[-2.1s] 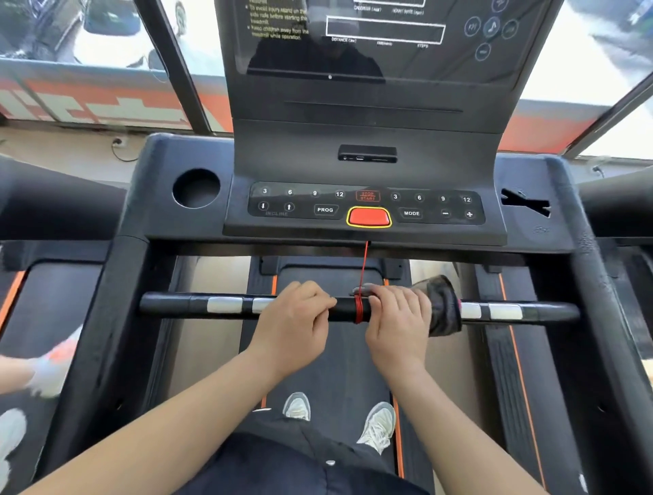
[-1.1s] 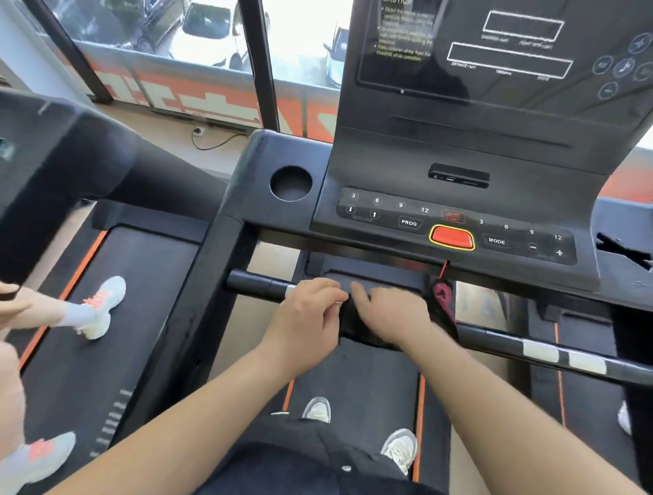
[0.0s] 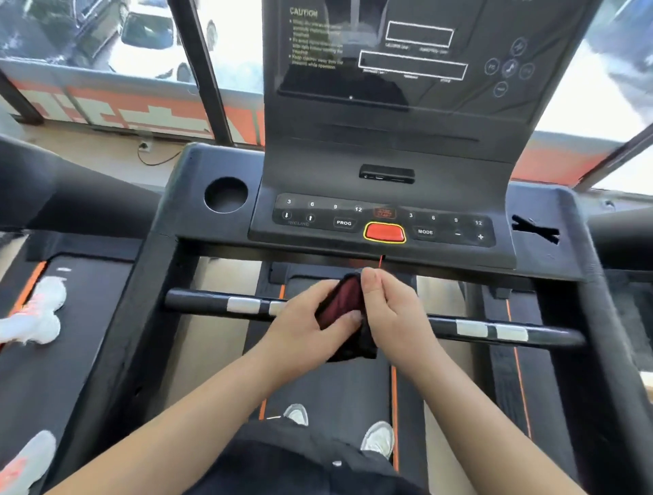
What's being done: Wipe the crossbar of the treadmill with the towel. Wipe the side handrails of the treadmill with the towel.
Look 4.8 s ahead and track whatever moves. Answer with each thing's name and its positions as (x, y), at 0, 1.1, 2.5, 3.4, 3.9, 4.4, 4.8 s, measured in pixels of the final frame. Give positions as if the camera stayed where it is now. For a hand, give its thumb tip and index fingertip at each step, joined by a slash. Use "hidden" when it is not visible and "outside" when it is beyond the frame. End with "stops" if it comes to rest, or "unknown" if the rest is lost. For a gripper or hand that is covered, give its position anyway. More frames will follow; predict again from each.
maroon and dark gray towel: (347, 311) (571, 279) (549, 224) (568, 226) (589, 247) (555, 216) (564, 232)
left hand: (354, 313)/(358, 299) (599, 224)/(585, 207) (590, 241)/(583, 205) (624, 250)/(603, 243) (584, 241)/(575, 250) (545, 207)/(547, 207) (538, 211)/(542, 211)
right hand: (364, 272)/(362, 303) outside (626, 263)/(619, 260) (647, 266)/(640, 259) (597, 245)/(590, 229) (564, 206)/(587, 189) (548, 206)/(577, 199)

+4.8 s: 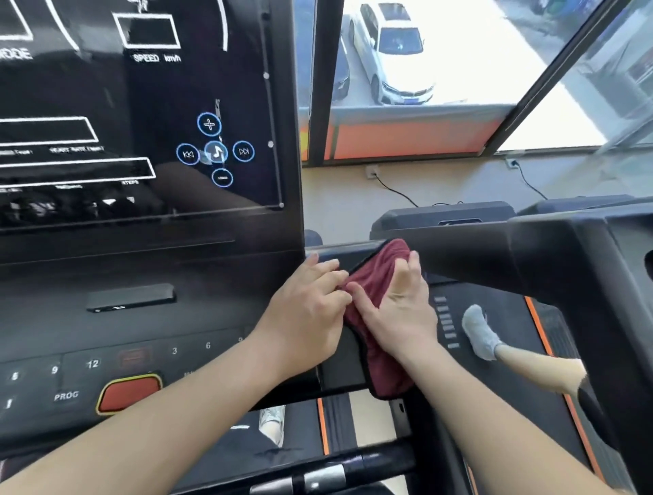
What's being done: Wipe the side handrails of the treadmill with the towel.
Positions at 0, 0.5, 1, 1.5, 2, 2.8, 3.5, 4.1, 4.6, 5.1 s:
maroon and dark gray towel: (380, 311) (401, 373) (417, 406) (420, 425) (423, 408) (384, 322) (437, 437) (437, 454) (441, 446) outside
left hand: (334, 305)/(342, 299) (356, 338)/(366, 334) (375, 400)/(384, 396) (370, 459)/(381, 436) (359, 440)/(371, 420) (322, 324)/(328, 317) (453, 451)/(465, 418) (485, 476)/(446, 441) outside/(455, 481) outside
right hand: (355, 285)/(395, 260) (396, 363)/(420, 320) (403, 402)/(423, 353) (409, 401)/(425, 359) (414, 359)/(428, 324) (341, 326)/(341, 286) (452, 454)/(447, 413) outside outside outside

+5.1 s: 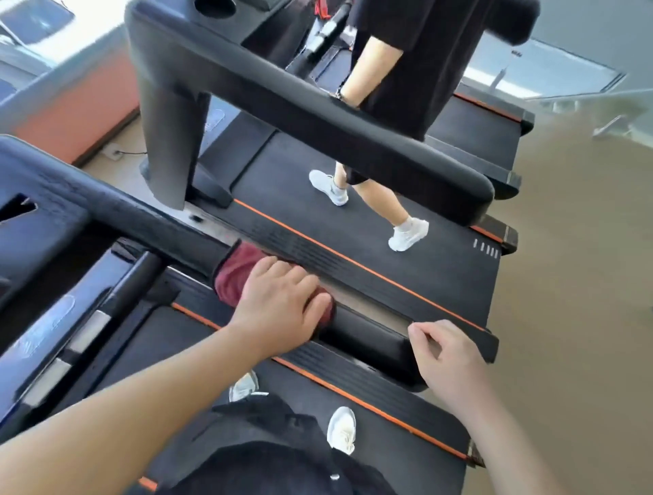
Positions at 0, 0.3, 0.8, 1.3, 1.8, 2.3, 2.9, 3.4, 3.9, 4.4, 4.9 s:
maroon and dark gray towel: (263, 286) (295, 302) (321, 313) (331, 318) (299, 309) (213, 255) (219, 255) (379, 347) (399, 362) (386, 358) (285, 308)
left hand: (324, 295)/(304, 296) (353, 290)/(322, 300) (385, 309)/(350, 314) (383, 314)/(361, 326) (314, 300)/(308, 282) (250, 257)/(238, 260) (281, 248)/(261, 256) (435, 346)/(417, 353) (384, 344)/(395, 334) (342, 390)/(353, 379) (288, 349)/(266, 323)
right hand: (415, 331)/(407, 340) (443, 354)/(432, 351) (468, 348)/(456, 350) (461, 330)/(454, 349) (350, 283)/(345, 294) (260, 236)/(259, 235) (339, 275)/(341, 289) (442, 324)/(431, 341) (377, 350)/(375, 331) (375, 357)/(382, 316) (265, 287)/(266, 259)

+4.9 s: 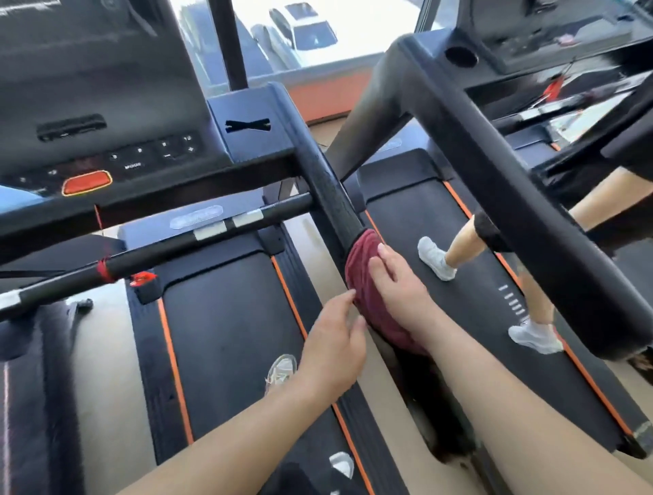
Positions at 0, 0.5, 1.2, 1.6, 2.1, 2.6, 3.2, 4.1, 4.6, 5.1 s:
maroon and dark gray towel: (375, 291) (345, 229) (457, 412) (429, 371) (354, 236) (312, 161) (272, 102) (220, 218) (269, 205) (134, 241)
left hand: (360, 318)/(356, 289) (341, 200)/(318, 226) (480, 418)/(463, 369) (380, 323)/(391, 317) (283, 212)/(293, 203) (241, 149)/(254, 152) (217, 127)/(227, 128) (155, 227)/(167, 225) (185, 273)/(196, 269) (84, 305)/(93, 299)
right hand: (374, 261)/(385, 246) (404, 252)/(396, 253) (510, 372)/(491, 358) (406, 357)/(436, 350) (337, 207)/(356, 219) (293, 136)/(323, 135) (231, 97)/(240, 80) (195, 245)/(205, 228) (264, 224)/(277, 205) (128, 264)/(140, 264)

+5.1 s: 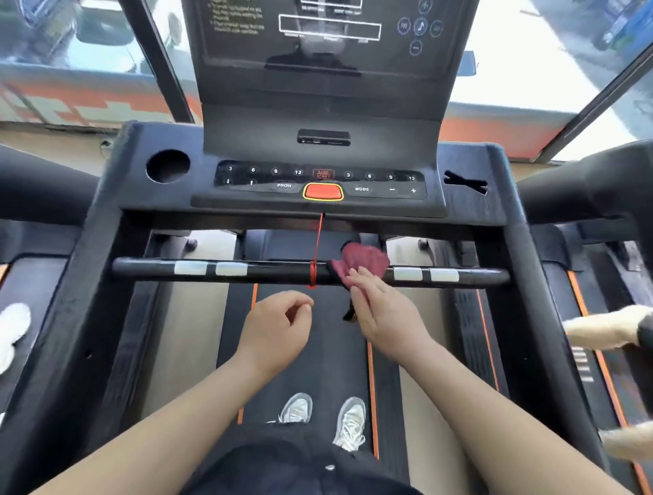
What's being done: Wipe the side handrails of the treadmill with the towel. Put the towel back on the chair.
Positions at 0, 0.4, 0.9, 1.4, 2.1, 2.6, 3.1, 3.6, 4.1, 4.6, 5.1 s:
maroon and dark gray towel: (359, 267) (330, 336) (303, 270) (114, 247) (349, 406) outside outside hidden hidden hidden hidden
left hand: (304, 307)/(314, 306) (325, 306)/(334, 297) (302, 284)/(309, 266) (91, 232)/(87, 237) (355, 381)/(356, 395) outside outside unknown
right hand: (356, 290)/(349, 285) (334, 280)/(342, 308) (313, 239)/(310, 259) (220, 257)/(225, 275) (363, 408)/(352, 380) outside outside unknown

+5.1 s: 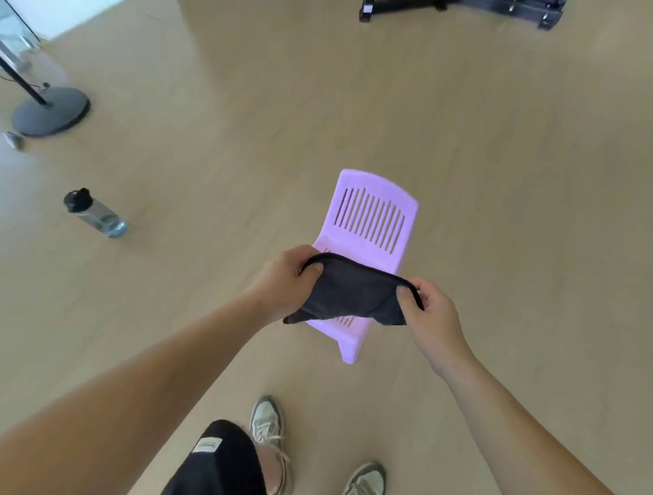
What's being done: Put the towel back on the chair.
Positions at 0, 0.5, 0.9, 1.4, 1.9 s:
maroon and dark gray towel: (353, 292) (335, 293) stops
left hand: (316, 265)/(327, 268) (319, 258)/(323, 258) (312, 256)/(320, 256) (320, 293)/(318, 284) (330, 274)/(331, 266)
right hand: (404, 289)/(397, 290) (368, 278)/(365, 277) (362, 282)/(359, 283) (343, 309)/(344, 307) (353, 290)/(354, 293)

